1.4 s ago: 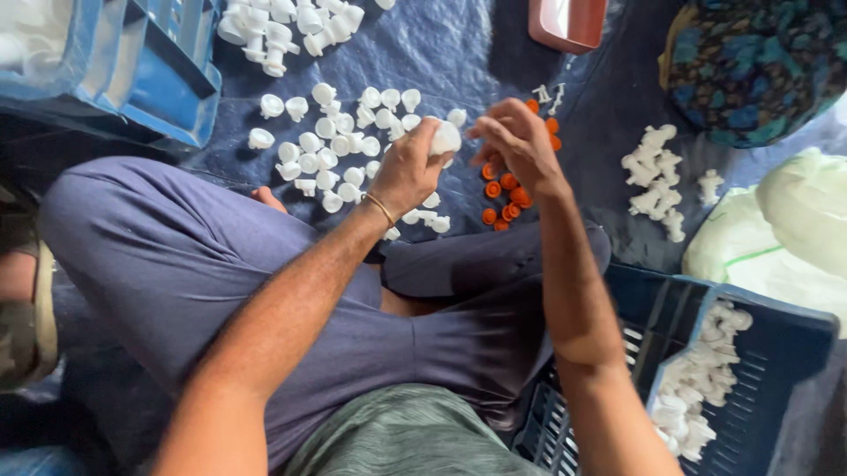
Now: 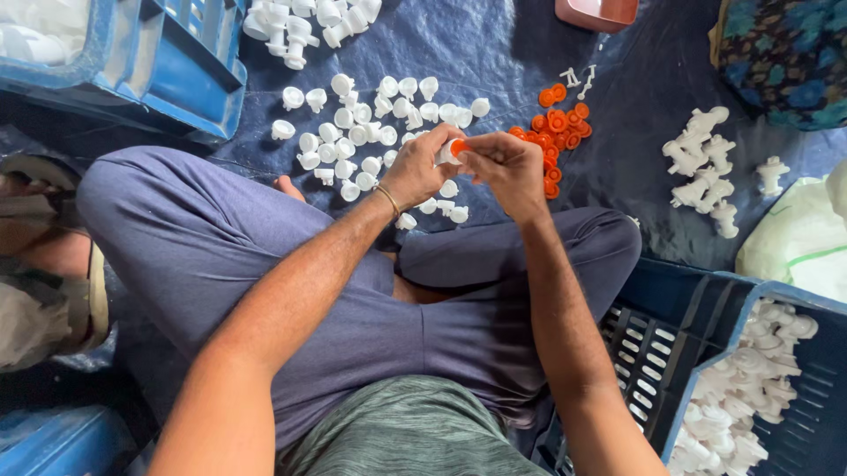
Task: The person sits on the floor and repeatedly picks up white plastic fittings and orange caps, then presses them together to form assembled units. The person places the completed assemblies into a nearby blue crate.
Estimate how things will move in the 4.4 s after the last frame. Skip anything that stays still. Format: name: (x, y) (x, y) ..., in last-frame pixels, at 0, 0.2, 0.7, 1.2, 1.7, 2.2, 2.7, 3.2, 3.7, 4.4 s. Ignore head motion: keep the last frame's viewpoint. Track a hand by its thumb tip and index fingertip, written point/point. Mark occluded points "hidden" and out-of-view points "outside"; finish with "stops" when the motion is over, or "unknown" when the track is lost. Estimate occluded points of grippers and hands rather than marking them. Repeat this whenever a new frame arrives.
white plastic tap body: (449, 152) (450, 154) (446, 140) (432, 134) (440, 152) (443, 152) (454, 152) (453, 147) (445, 151) (439, 140)
orange cap: (458, 148) (458, 150) (446, 136) (433, 132) (442, 151) (446, 149) hidden hidden hidden hidden
small white stemmed cap: (480, 107) (480, 107) (480, 107) (484, 111) (464, 151) (465, 149) (460, 149) (457, 146) (450, 151) (444, 138)
left hand: (469, 167)/(461, 141) (470, 170)/(465, 144) (461, 153)/(453, 131) (458, 140)/(441, 132) (461, 153)/(458, 145) (459, 162)/(459, 135) (474, 168)/(465, 140) (471, 163)/(460, 114) (458, 159)/(458, 138) (452, 147)/(449, 127)
right hand: (467, 155)/(466, 146) (464, 159)/(463, 147) (503, 125)/(501, 121) (477, 107)/(479, 91) (477, 145)/(471, 141) (479, 149)/(478, 146) (474, 156)/(477, 149) (460, 167)/(477, 120) (519, 118)/(518, 122) (566, 120)/(568, 120)

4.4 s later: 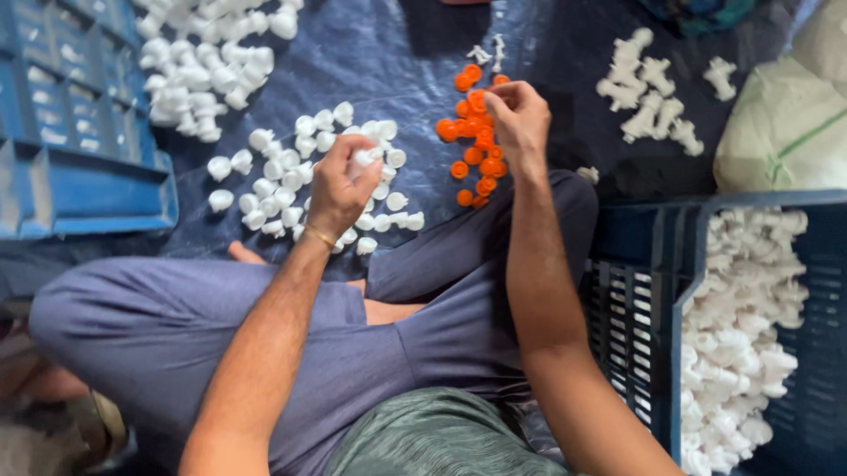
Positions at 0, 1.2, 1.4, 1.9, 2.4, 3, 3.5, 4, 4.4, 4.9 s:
white plastic tap body: (363, 161) (359, 147) (358, 153) (319, 131) (344, 130) (388, 167) (388, 164) (395, 174) (386, 160) (385, 161)
small white stemmed cap: (367, 157) (362, 149) (362, 148) (316, 125) (342, 124) (390, 167) (389, 164) (395, 175) (398, 159) (397, 158)
white plastic ring: hidden hidden hidden (418, 79) (403, 83) (397, 165) (394, 162) (404, 172) (396, 157) (395, 158)
left hand: (377, 163)/(368, 146) (380, 150)/(365, 127) (373, 155)/(364, 138) (335, 128)/(320, 114) (359, 135)/(340, 108) (389, 175)/(381, 143) (391, 178)/(382, 144) (393, 187)/(387, 150) (382, 169)/(369, 131) (385, 168)/(368, 129)
right hand: (487, 96)/(490, 94) (429, 114)/(433, 114) (426, 119)/(432, 116) (415, 142)/(423, 136) (389, 95)/(395, 83) (402, 176)/(397, 155) (395, 179)/(390, 152) (404, 155)/(411, 182) (420, 143)/(407, 164) (399, 170)/(400, 156)

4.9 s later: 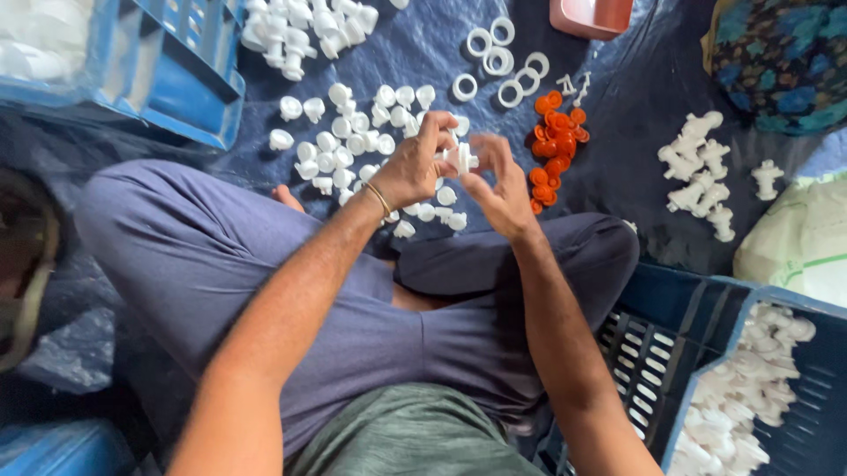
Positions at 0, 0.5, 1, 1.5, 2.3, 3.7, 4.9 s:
white plastic tap body: (455, 159) (454, 165) (460, 182) (459, 182) hidden hidden hidden
white plastic ring: (463, 159) (458, 166) (462, 182) hidden hidden hidden hidden
white plastic tap body: hidden hidden hidden hidden (352, 17) (439, 165) (429, 164)
left hand: (452, 166)/(451, 123) (458, 178)/(458, 134) (447, 180)/(463, 142) (447, 183)/(468, 145) (358, 54)/(352, 24) (434, 175)/(457, 153) (452, 167)/(449, 145)
right hand: (471, 172)/(469, 159) (469, 159)/(467, 159) (463, 154)/(455, 170) (467, 151)/(456, 165) (501, 184)/(512, 167) (461, 179)/(445, 167) (460, 149)/(461, 148)

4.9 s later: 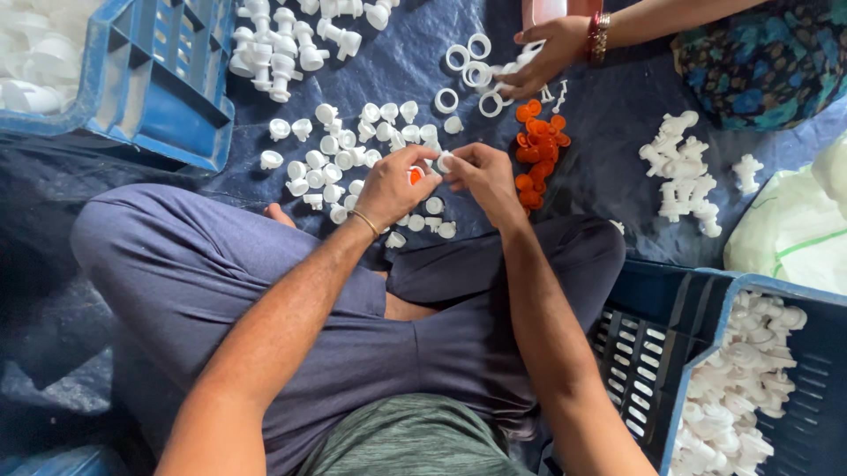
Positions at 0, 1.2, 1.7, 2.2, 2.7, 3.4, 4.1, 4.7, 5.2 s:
white plastic tap body: (416, 176) (426, 171) (421, 163) (429, 167) (431, 175) (431, 181) stops
small white stemmed cap: (446, 161) (429, 168) (428, 160) (436, 167) (436, 176) hidden hidden hidden hidden
white plastic ring: hidden (480, 120) (485, 119) (465, 170) (443, 176) (439, 182) stops
left hand: (438, 177)/(434, 156) (440, 183)/(439, 156) (433, 168)/(430, 148) (438, 181)/(437, 155) (421, 179)/(434, 149) (422, 199)/(437, 158) (427, 192)/(439, 137) (431, 185)/(436, 138) (437, 195)/(434, 167)
right hand: (446, 160)/(447, 159) (446, 172)/(444, 165) (478, 138)/(479, 119) (454, 186)/(465, 159) (439, 188)/(437, 160) (434, 188)/(441, 188) (444, 173)/(443, 170) (437, 181)/(439, 171) (444, 157)/(449, 171)

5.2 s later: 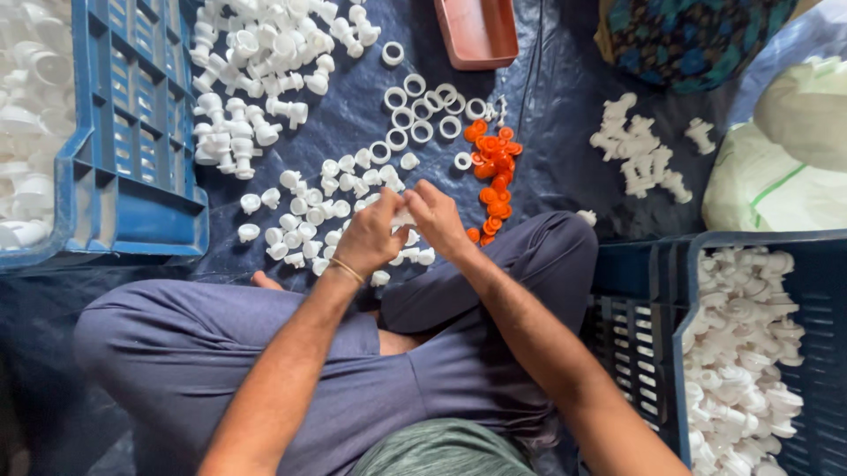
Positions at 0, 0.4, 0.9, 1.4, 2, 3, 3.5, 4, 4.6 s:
white plastic tap body: (402, 217) (408, 223) (497, 153) (596, 74) stops
white plastic tap body: hidden hidden hidden (281, 87) (356, 215) (401, 212) (399, 217) (395, 215) (388, 222)
orange cap: hidden hidden hidden hidden hidden (418, 194) (399, 215) (394, 214) (388, 221)
left hand: (409, 228)/(399, 203) (413, 230)/(413, 229) (339, 170)/(324, 152) (302, 114)/(305, 101) (373, 217)/(360, 197) (407, 223)/(411, 201) (408, 229)/(416, 207) (401, 230)/(407, 201) (411, 223)/(399, 215)
right hand: (407, 191)/(416, 202) (410, 199)/(411, 218) (530, 139)/(518, 147) (439, 160)/(441, 151) (452, 158)/(455, 151) (426, 200)/(427, 192) (409, 220)/(407, 214) (423, 219)/(400, 214) (427, 241)/(430, 228)

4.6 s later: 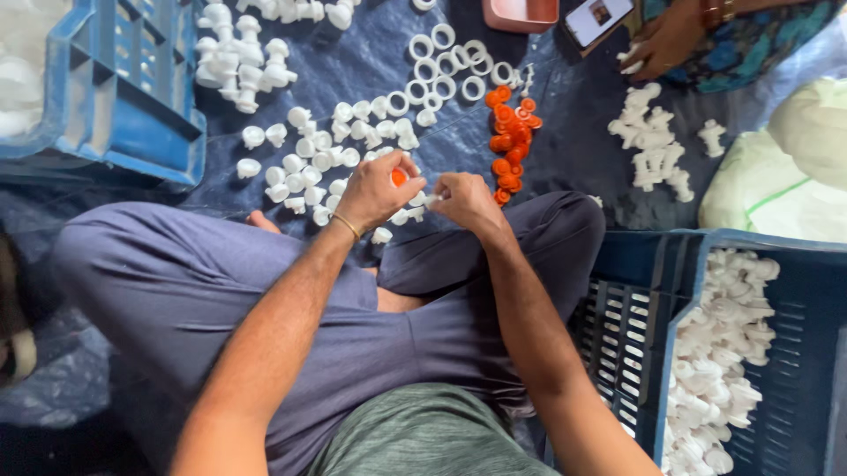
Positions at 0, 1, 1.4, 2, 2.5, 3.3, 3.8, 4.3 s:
small white stemmed cap: (434, 200) (421, 168) (412, 177) (405, 164) (415, 165) (418, 179) (417, 179) (424, 168)
white plastic ring: (443, 87) (443, 87) (443, 87) (442, 87) (440, 163) (417, 179) (416, 179) (417, 169)
left hand: (423, 181)/(411, 171) (421, 186)/(413, 148) (425, 192)/(422, 168) (412, 170)/(405, 151) (423, 179)/(417, 154) (405, 192)/(413, 147) (398, 197)/(419, 137) (402, 178)/(405, 119)
right hand: (432, 204)/(435, 192) (429, 170)/(428, 162) (425, 182)/(424, 176) (444, 108)/(441, 82) (445, 181)/(445, 159) (423, 195)/(416, 168) (418, 171)/(415, 176) (419, 177)/(423, 166)

